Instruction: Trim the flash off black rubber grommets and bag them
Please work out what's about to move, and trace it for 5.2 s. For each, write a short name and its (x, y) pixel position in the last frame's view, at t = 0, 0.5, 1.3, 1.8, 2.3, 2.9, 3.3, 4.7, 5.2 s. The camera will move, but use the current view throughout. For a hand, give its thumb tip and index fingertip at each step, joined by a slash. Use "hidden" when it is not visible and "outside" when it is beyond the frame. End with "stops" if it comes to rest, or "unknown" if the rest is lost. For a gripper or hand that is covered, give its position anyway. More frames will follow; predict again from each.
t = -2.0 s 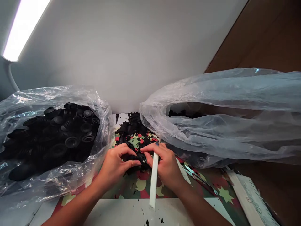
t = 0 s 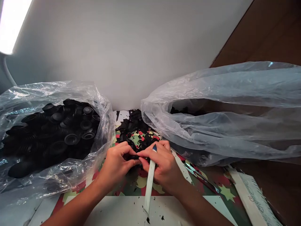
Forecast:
white-handled trimming knife: (150, 181) (148, 170) (184, 171) (169, 168) (167, 149) (154, 194) (145, 178) (149, 168) (182, 146)
black rubber grommet: (132, 157) (136, 156) (138, 148) (139, 150) (109, 132) (130, 150) (135, 153) (121, 140) (136, 151)
left hand: (134, 158)/(135, 162) (137, 158)/(138, 161) (140, 154)/(134, 145) (139, 155)/(134, 148) (109, 133)/(107, 129) (132, 139)/(126, 146) (145, 161)/(142, 152) (124, 143)/(124, 133) (139, 155)/(137, 148)
right hand: (142, 154)/(138, 156) (147, 148)/(145, 153) (158, 146)/(152, 142) (151, 146)/(152, 153) (158, 141)/(159, 146) (145, 155)/(134, 151) (139, 155)/(140, 157) (139, 154)/(144, 160) (160, 140)/(149, 150)

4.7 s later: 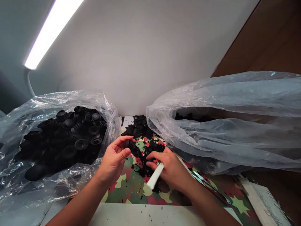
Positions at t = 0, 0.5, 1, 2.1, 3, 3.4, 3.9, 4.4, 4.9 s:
white-handled trimming knife: (156, 175) (190, 152) (177, 191) (176, 164) (181, 181) (174, 178) (183, 162) (171, 169) (176, 174)
black rubber grommet: (129, 145) (143, 156) (141, 160) (143, 154) (99, 135) (89, 111) hidden hidden hidden
left hand: (133, 148)/(131, 138) (146, 160)/(144, 153) (145, 161)/(144, 158) (145, 160)/(142, 151) (103, 135)/(109, 130) (90, 112)/(96, 112) (135, 156)/(137, 159) (142, 145)/(132, 151) (146, 152)/(139, 149)
right hand: (145, 160)/(150, 166) (167, 146)/(156, 155) (151, 165)/(149, 168) (157, 145)/(153, 154) (155, 160)/(157, 173) (153, 153)/(159, 168) (166, 144)/(151, 149) (152, 153)/(150, 155) (156, 156)/(153, 158)

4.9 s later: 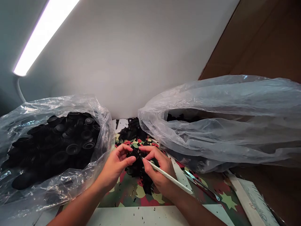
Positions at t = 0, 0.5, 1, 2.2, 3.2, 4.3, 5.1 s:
white-handled trimming knife: (166, 175) (142, 178) (141, 174) (150, 169) (147, 169) (159, 150) (146, 162)
black rubber grommet: (134, 154) (134, 162) (135, 159) (129, 154) (133, 156) (130, 150) (115, 143)
left hand: (137, 155)/(132, 152) (143, 166)/(137, 158) (136, 162)/(141, 157) (134, 153)/(130, 151) (134, 155)/(133, 153) (132, 150)/(131, 144) (116, 138)/(111, 144)
right hand: (148, 158)/(144, 161) (139, 163)/(135, 164) (140, 160)/(141, 163) (146, 154)/(141, 156) (140, 156)/(138, 155) (148, 148)/(143, 150) (146, 159)/(144, 163)

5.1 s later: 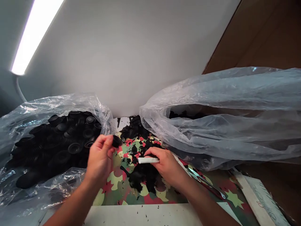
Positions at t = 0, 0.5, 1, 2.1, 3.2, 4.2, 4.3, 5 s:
white-handled trimming knife: (148, 160) (150, 170) (163, 156) (150, 143) (137, 178) (156, 149) (155, 149) (148, 151)
black rubber grommet: (116, 141) (136, 153) (134, 157) (129, 154) (131, 159) (132, 152) (132, 152) (128, 153)
left hand: (117, 136)/(112, 143) (138, 156)/(137, 147) (136, 157)/(136, 151) (138, 156)/(135, 156) (134, 161)/(135, 163) (136, 156)/(135, 144) (137, 157)/(134, 145) (129, 156)/(128, 137)
right hand: (148, 157)/(146, 161) (139, 158)/(140, 161) (139, 160)/(143, 171) (143, 141)/(146, 147) (140, 158)/(137, 164) (144, 147)/(145, 160) (144, 146)/(145, 157) (136, 154)/(138, 157)

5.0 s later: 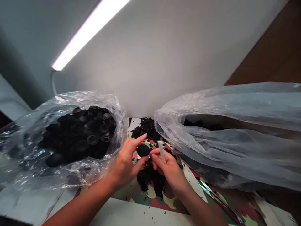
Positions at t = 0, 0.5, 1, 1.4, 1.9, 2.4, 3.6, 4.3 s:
white-handled trimming knife: (162, 152) (169, 155) (166, 153) (168, 152) (189, 157) (176, 169) (165, 191) (165, 178)
black rubber grommet: (143, 151) (104, 131) (111, 152) (76, 124) hidden hidden hidden hidden
black rubber grommet: hidden hidden hidden hidden (152, 166) (148, 154) (142, 159) (148, 155)
left hand: (143, 154)/(144, 135) (98, 127)/(106, 123) (105, 147)/(109, 143) (78, 125)/(82, 123) (152, 170)/(150, 168) (147, 154)/(144, 154) (146, 163)/(148, 144) (148, 155)/(149, 148)
right hand: (151, 153)/(151, 156) (159, 154)/(155, 162) (158, 153)/(153, 161) (161, 150)/(156, 158) (188, 146)/(166, 157) (155, 155)/(151, 155) (154, 161)/(150, 167) (151, 156)/(151, 153)

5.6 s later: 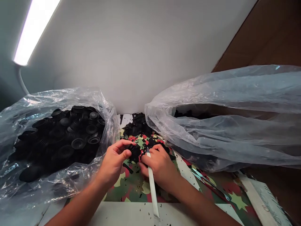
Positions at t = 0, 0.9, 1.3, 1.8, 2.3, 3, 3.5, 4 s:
white-handled trimming knife: (152, 185) (153, 180) (152, 173) (162, 159) (163, 173) (175, 178) (183, 183) (176, 187)
black rubber grommet: (134, 152) (136, 155) (139, 157) (147, 173) (140, 153) (141, 157) (138, 157) (137, 158)
left hand: (132, 147)/(132, 143) (138, 155)/(140, 153) (144, 157)/(143, 155) (150, 173)/(147, 164) (142, 158)/(138, 148) (145, 160)/(142, 155) (142, 158)/(141, 157) (142, 157)/(141, 158)
right hand: (139, 162)/(143, 169) (146, 153)/(141, 155) (148, 154)/(144, 159) (155, 146)/(153, 150) (153, 147)/(149, 152) (147, 153)/(149, 164) (153, 158)/(149, 156) (148, 162)/(146, 168)

